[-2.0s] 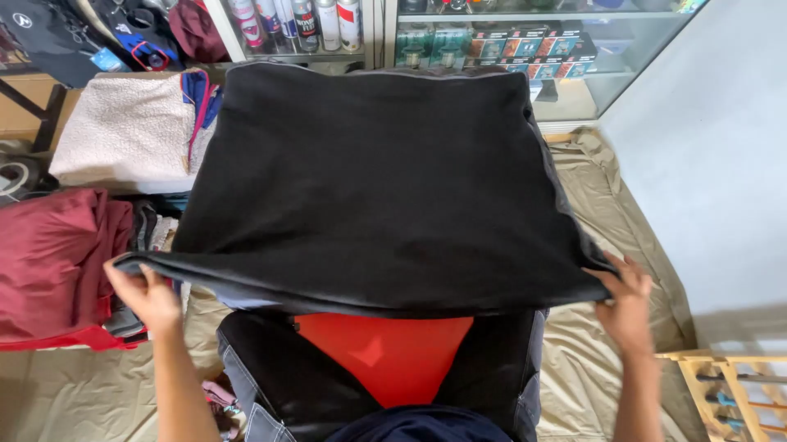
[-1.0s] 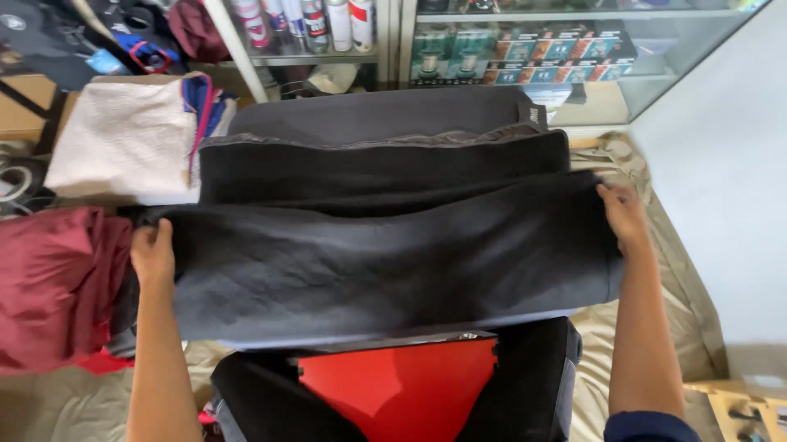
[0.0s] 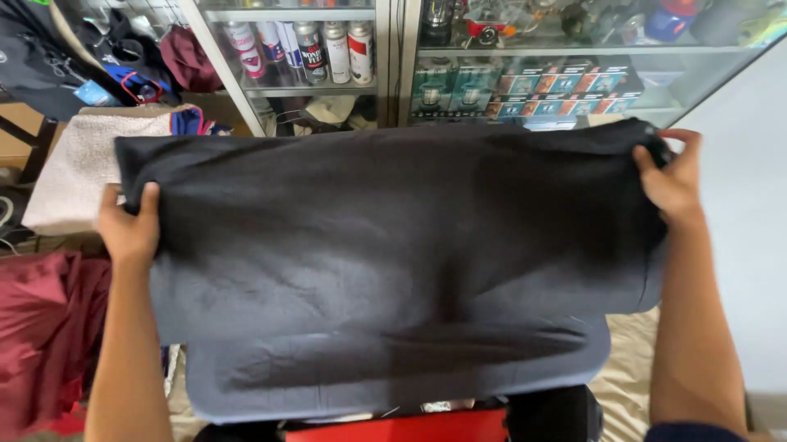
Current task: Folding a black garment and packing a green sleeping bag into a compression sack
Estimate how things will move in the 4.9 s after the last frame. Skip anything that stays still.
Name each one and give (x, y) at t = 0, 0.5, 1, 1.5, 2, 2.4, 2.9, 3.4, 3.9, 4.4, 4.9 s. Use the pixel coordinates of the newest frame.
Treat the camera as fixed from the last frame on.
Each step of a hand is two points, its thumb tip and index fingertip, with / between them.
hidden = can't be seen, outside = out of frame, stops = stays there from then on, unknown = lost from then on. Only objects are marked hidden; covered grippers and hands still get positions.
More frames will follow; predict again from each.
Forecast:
black garment: (400, 227) (390, 239) (395, 242) (396, 314) (401, 314) (401, 314) (401, 314) (401, 314) (401, 314) (402, 313) (395, 313)
left hand: (153, 185)/(136, 196) (194, 193)/(187, 203) (187, 301)/(178, 317) (144, 403)/(132, 392) (366, 326)/(358, 298) (341, 309)/(322, 285) (340, 308)/(320, 283) (438, 273)/(440, 245) (222, 259)/(208, 243) (238, 272)/(228, 240) (230, 293)/(218, 263)
right hand: (639, 149)/(663, 135) (573, 161)/(587, 155) (599, 264)/(610, 277) (627, 340)/(638, 336) (422, 329)/(427, 300) (511, 309)/(522, 284) (449, 267)/(451, 242) (505, 239)/(517, 217) (506, 239)/(516, 220) (512, 251)/(507, 216) (526, 266)/(517, 234)

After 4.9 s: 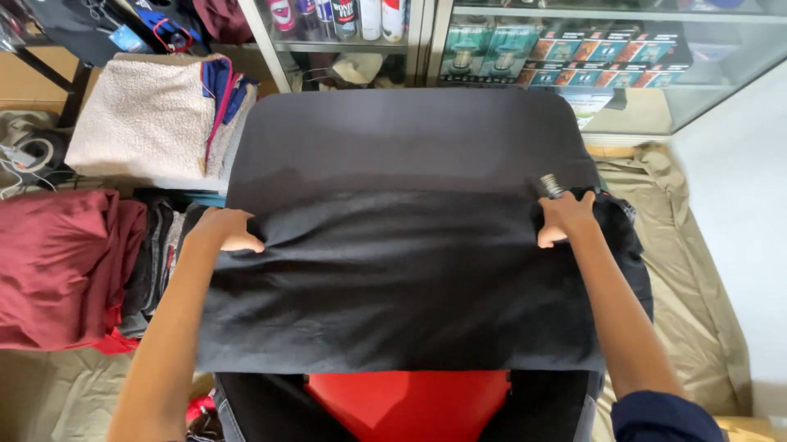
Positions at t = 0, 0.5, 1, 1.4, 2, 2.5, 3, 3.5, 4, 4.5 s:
black garment: (418, 280) (408, 241) (429, 240) stops
left hand: (262, 248)/(250, 220) (199, 223)/(150, 210) (255, 347)/(248, 342) (381, 278)/(374, 250) (435, 249)/(427, 224) (451, 255)/(444, 229) (330, 259)/(315, 238) (217, 289)/(201, 281) (215, 299)/(219, 308) (219, 314)/(213, 324)
right hand: (551, 244)/(545, 212) (618, 216)/(642, 183) (612, 311)/(611, 300) (461, 261)/(460, 243) (572, 269)/(601, 250) (532, 192)/(543, 168) (572, 208)/(606, 190) (563, 256)/(593, 242) (490, 279)/(509, 255) (491, 277)/(509, 255)

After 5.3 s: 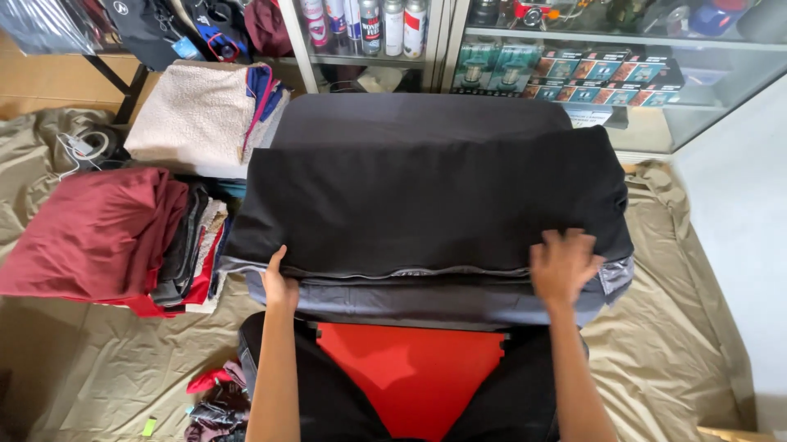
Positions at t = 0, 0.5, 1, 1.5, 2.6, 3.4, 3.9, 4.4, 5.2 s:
black garment: (437, 206) (433, 210) (388, 215) (382, 236) (443, 233) (465, 244) stops
left hand: (284, 245)/(270, 242) (280, 241)/(281, 241) (194, 187)/(181, 171) (199, 206)/(199, 211) (378, 304)/(372, 258) (395, 312)/(390, 261) (387, 303)/(386, 262) (418, 239)/(414, 216) (422, 258)/(419, 230)
right hand: (539, 244)/(549, 232) (584, 238)/(610, 241) (577, 247)/(581, 242) (531, 293)/(530, 277) (498, 243)/(539, 238) (555, 269)/(573, 271) (573, 251)/(576, 255) (550, 233)/(579, 213) (512, 190)/(530, 176)

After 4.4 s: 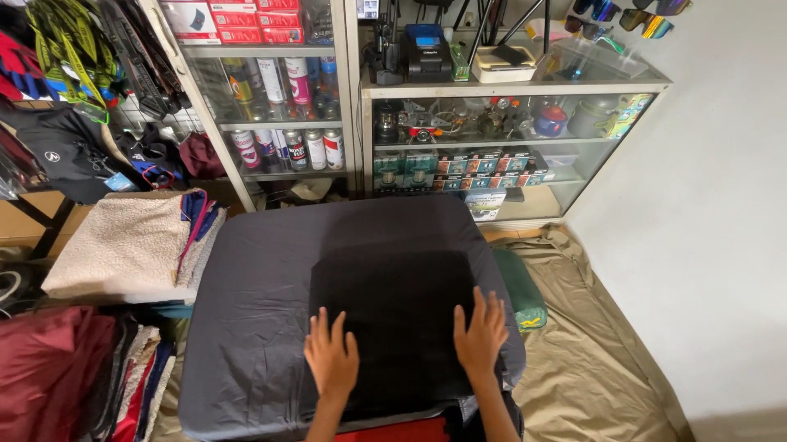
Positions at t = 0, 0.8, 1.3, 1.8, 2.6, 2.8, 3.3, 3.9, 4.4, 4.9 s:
black garment: (400, 331) (400, 331) (400, 331) (400, 331) (395, 332) (397, 332) (396, 333) (469, 264) (384, 320) (384, 320)
left hand: (348, 335)/(342, 314) (355, 352)/(349, 325) (358, 359)/(352, 330) (353, 276)/(342, 258) (321, 348)/(301, 338) (313, 376)/(295, 366) (298, 391)/(287, 385) (229, 419)/(229, 406) (278, 386)/(278, 377) (333, 313)/(324, 290)
right hand: (458, 310)/(477, 289) (424, 276)/(438, 260) (425, 274)/(439, 260) (425, 273)/(439, 258) (457, 307)/(465, 312) (456, 319)/(451, 332) (452, 332)/(457, 336) (453, 277)/(458, 247) (333, 352)/(334, 338) (382, 401)/(393, 361)

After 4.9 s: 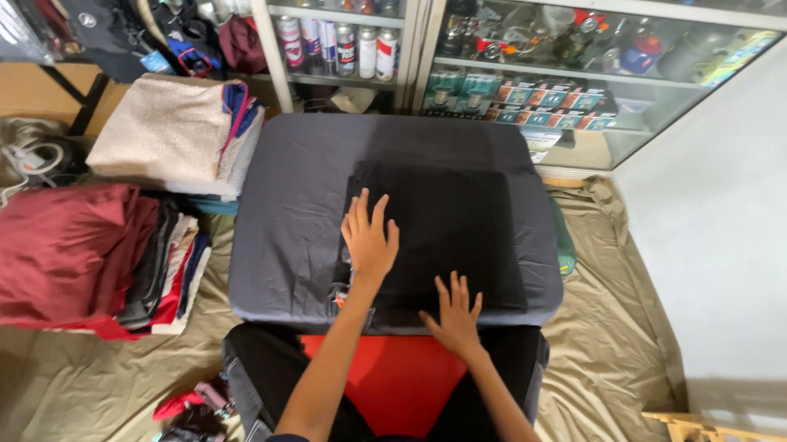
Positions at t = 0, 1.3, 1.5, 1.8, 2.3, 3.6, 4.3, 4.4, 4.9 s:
black garment: (433, 239) (433, 239) (433, 239) (433, 239) (433, 239) (433, 239) (445, 256) (448, 255) (461, 286)
left hand: (391, 222)/(385, 198) (393, 217)/(388, 194) (393, 217)/(389, 193) (403, 185)/(403, 165) (399, 191)/(391, 173) (374, 251)/(352, 284) (391, 301)/(393, 304) (395, 304)/(400, 306) (357, 253)/(338, 246)
right hand: (422, 312)/(437, 279) (480, 198)/(489, 180) (478, 198)/(492, 183) (476, 199)/(490, 185) (474, 201)/(490, 189) (493, 309)/(526, 302) (442, 296)/(426, 293) (441, 301)/(432, 296) (495, 343)/(494, 338)

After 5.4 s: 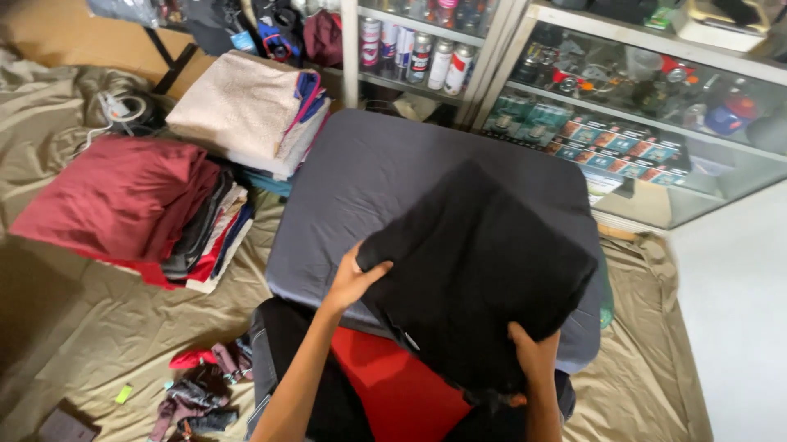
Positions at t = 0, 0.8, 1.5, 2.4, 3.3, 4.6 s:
black garment: (477, 280) (384, 256) (406, 268) (308, 202) (249, 72) (254, 82)
left hand: (390, 263)/(384, 243) (338, 305)/(336, 300) (315, 253)/(304, 256) (225, 199)/(230, 197) (166, 54)/(145, 84) (284, 250)/(264, 238)
right hand: (514, 326)/(533, 306) (434, 327)/(426, 338) (433, 304)/(444, 299) (337, 192)/(345, 186) (274, 63)/(292, 58) (465, 304)/(479, 286)

